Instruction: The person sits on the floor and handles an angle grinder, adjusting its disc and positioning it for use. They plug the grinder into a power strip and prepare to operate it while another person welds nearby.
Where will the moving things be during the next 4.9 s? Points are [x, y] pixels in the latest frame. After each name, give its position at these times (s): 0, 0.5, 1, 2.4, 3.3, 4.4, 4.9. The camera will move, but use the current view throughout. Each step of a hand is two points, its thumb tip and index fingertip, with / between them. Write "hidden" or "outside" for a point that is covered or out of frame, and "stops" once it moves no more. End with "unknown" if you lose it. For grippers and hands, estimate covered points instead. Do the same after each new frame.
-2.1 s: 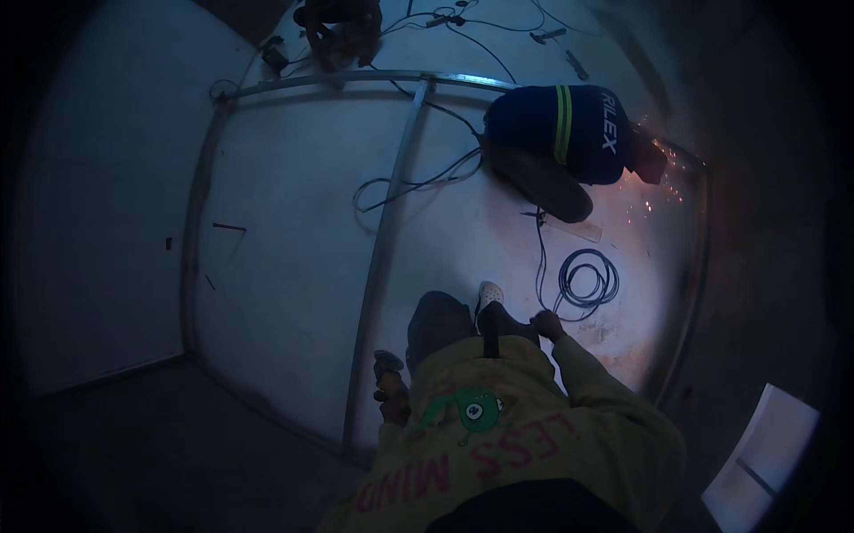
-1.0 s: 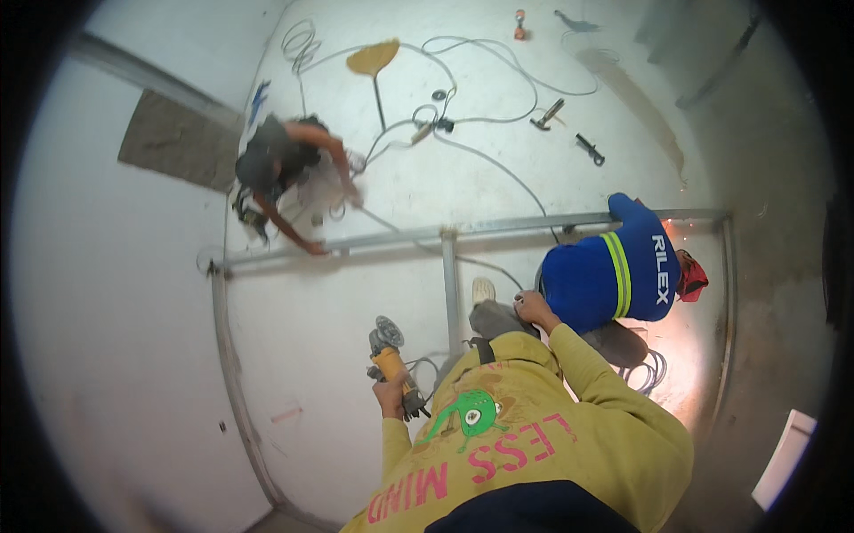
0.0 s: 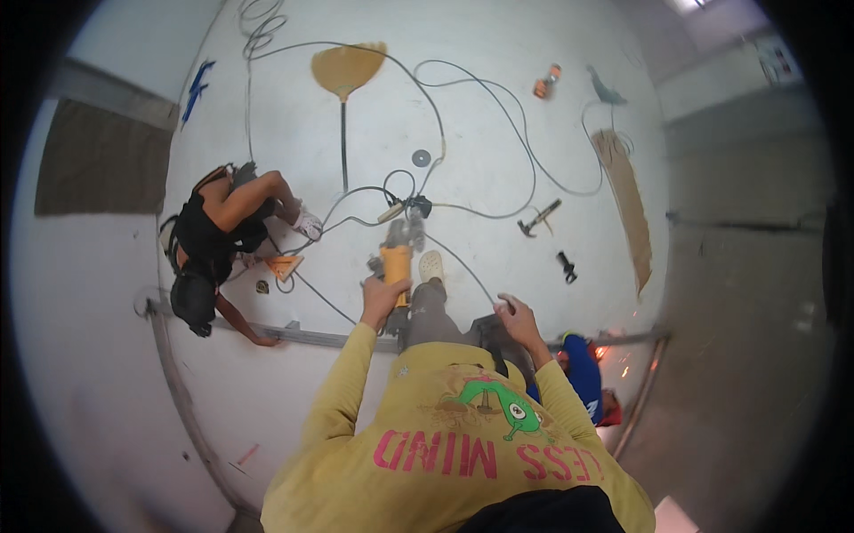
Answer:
yellow angle grinder: [396, 266] [435, 137] [447, 68] [459, 214] [460, 209] [470, 205] [474, 207]
silver-rimmed cutting blade: [416, 231] [441, 92] [422, 43] [447, 223] hidden hidden hidden
left hand: [408, 283]/[400, 279] [432, 147]/[428, 154] [492, 254]/[497, 250] [457, 210]/[454, 221] [460, 202]/[458, 218] [443, 217]/[441, 219] [456, 221]/[453, 221]
right hand: [497, 307]/[500, 300] [424, 132]/[418, 139] [431, 69]/[432, 73] [470, 210]/[459, 211] [440, 217]/[437, 219] [449, 222]/[445, 220] [451, 216]/[451, 219]

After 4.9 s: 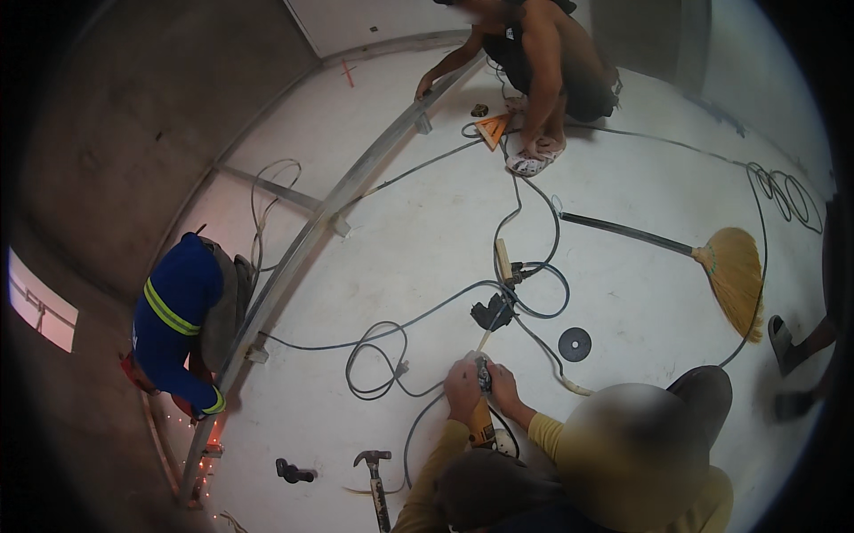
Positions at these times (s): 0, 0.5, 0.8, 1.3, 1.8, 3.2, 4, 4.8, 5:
yellow angle grinder: [482, 413] [468, 355] [523, 375] [572, 395] [581, 402] [573, 392] [574, 392] [562, 383] [560, 371]
silver-rimmed cutting blade: hidden [453, 286] [520, 299] [567, 340] [571, 345] [558, 348] [561, 327] [539, 337] [547, 311]
metal lock nut: hidden hidden hidden [566, 344] [569, 353] [563, 349] hidden [540, 337] [554, 307]
left hand: [470, 363]/[473, 362] [431, 274]/[437, 280] [491, 282]/[500, 274] [538, 324]/[547, 304] [545, 309]/[553, 304] [521, 343]/[531, 333] [483, 339]/[512, 328] [495, 334]/[519, 322] [442, 323]/[497, 316]
right hand: [486, 366]/[480, 367] [470, 271]/[451, 282] [547, 282]/[522, 288] [593, 321]/[575, 319] [580, 317]/[576, 331] [536, 312]/[547, 318] [546, 383]/[536, 377] [557, 414]/[587, 335] [556, 398]/[561, 331]

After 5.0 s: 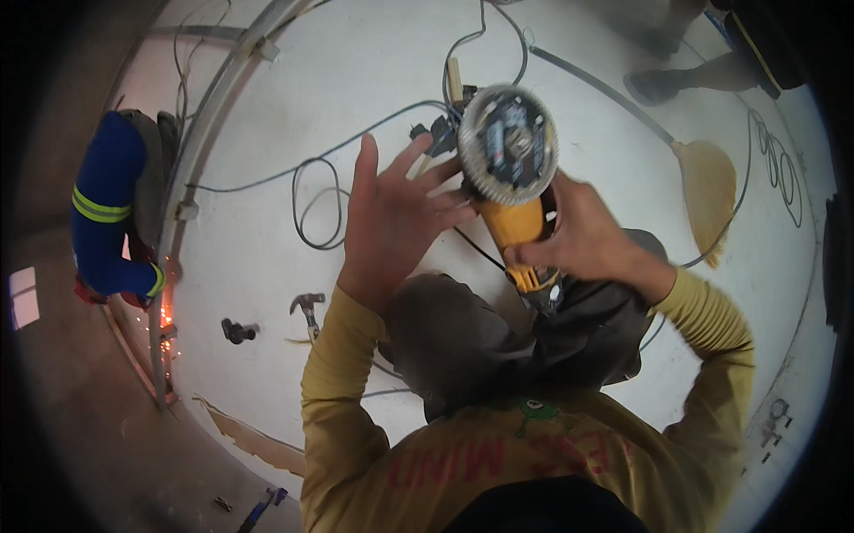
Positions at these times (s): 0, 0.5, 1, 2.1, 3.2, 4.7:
yellow angle grinder: [516, 223] [481, 224] [477, 226] [482, 230] [482, 240] [472, 232]
silver-rimmed cutting blade: [508, 144] [470, 172] [461, 189] [462, 182] [457, 187] [453, 189]
metal lock nut: [519, 141] [473, 172] [461, 189] hidden hidden hidden
left hand: [367, 145]/[443, 139] [463, 259]/[453, 226] [404, 288]/[399, 283] [476, 219]/[448, 204] [473, 220]/[435, 194] [437, 202]/[443, 201]
right hand: [509, 257]/[522, 172] [473, 233]/[483, 209] [472, 241]/[489, 208] [465, 194]/[465, 178] [456, 202]/[445, 187] [476, 180]/[475, 186]

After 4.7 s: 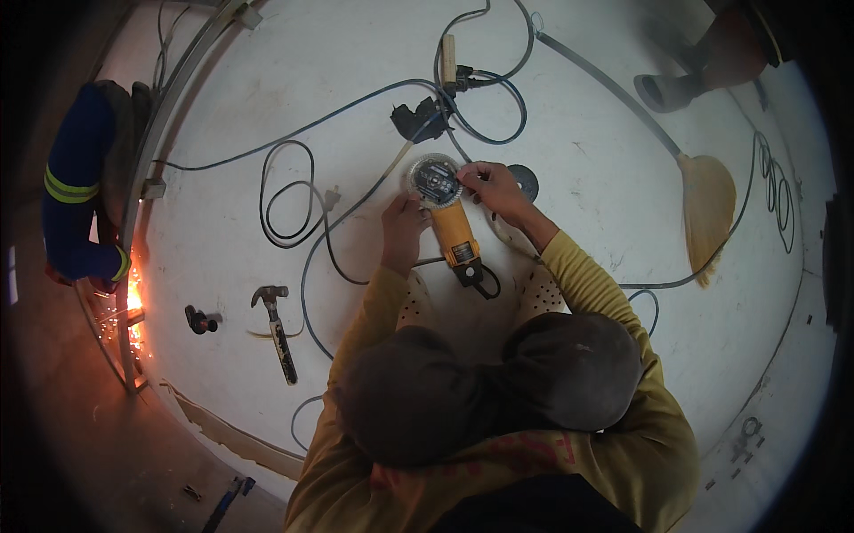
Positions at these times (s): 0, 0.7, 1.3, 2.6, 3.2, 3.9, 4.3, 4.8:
silver-rimmed cutting blade: [435, 181] [460, 166] [437, 183] [552, 163] stops
dark abrasive disc: [523, 183] [523, 183] [523, 183] [523, 183] [511, 187] [532, 184] [526, 187] [540, 183]
round metal flange washer: hidden [432, 183] [432, 183] [432, 183] [432, 183] [432, 177] [433, 180] [459, 160]
left hand: [415, 194]/[422, 193] [410, 187]/[416, 186] [434, 185]/[435, 172] [328, 264]/[323, 258] [372, 270]/[367, 258] [429, 181]/[427, 172] [432, 182]/[424, 168] [444, 154]/[443, 140]
right hand: [462, 173]/[460, 179] [479, 164]/[478, 171] [461, 182]/[467, 189] [567, 174]/[573, 171] [526, 200]/[533, 161] [541, 176]/[542, 184] [533, 180]/[535, 187] [545, 179]/[546, 187]

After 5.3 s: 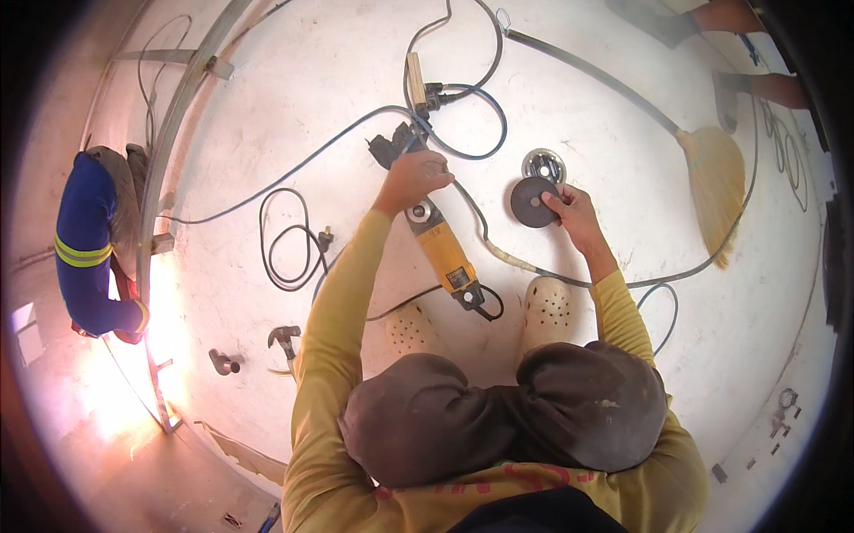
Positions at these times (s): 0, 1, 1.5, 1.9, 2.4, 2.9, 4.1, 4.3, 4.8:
dark abrasive disc: [535, 201] [521, 203] [519, 203] [466, 204] [421, 209] stops
metal lock nut: hidden hidden hidden hidden hidden hidden hidden [477, 187] [459, 206]
round metal flange washer: [436, 191] [417, 209] [417, 210] [420, 209] hidden hidden hidden hidden hidden
left hand: [447, 180]/[440, 163] [408, 210]/[411, 207] [417, 210]/[404, 199] [421, 223]/[408, 193] [404, 214]/[405, 217] [404, 216]/[404, 217] [392, 235]/[399, 237] [417, 248]/[414, 246] [446, 255]/[431, 246]
right hand: [543, 194]/[544, 200] [529, 194]/[530, 201] [528, 194]/[532, 203] [480, 196]/[479, 204] [432, 201]/[453, 209] [431, 202]/[457, 208] [480, 193]/[470, 188] [481, 186]/[473, 187] [465, 202]/[461, 202]

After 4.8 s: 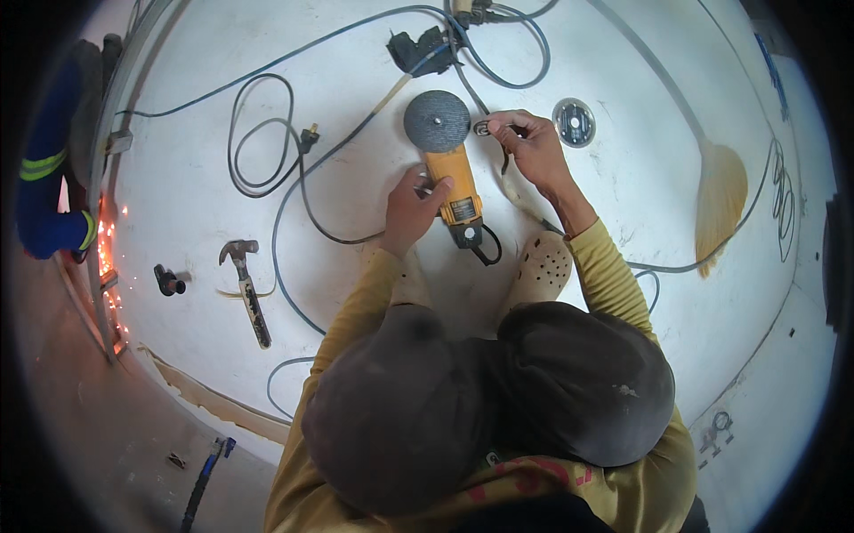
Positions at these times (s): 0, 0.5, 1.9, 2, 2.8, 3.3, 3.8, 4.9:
metal lock nut: [482, 129] [439, 121] [480, 114] [479, 113] [486, 112] [467, 116] [441, 124] [442, 123]
left hand: [448, 181]/[430, 169] [452, 181]/[433, 166] [419, 129]/[423, 130] [419, 127]/[422, 126] [409, 122]/[415, 129] [423, 168]/[418, 159] [451, 182]/[426, 158] [450, 182]/[427, 159]
right hand: [491, 127]/[484, 126] [448, 115]/[447, 115] [461, 114]/[463, 117] [459, 114]/[461, 117] [485, 110]/[478, 106] [468, 128]/[464, 102] [450, 133]/[435, 110] [439, 135]/[442, 106]

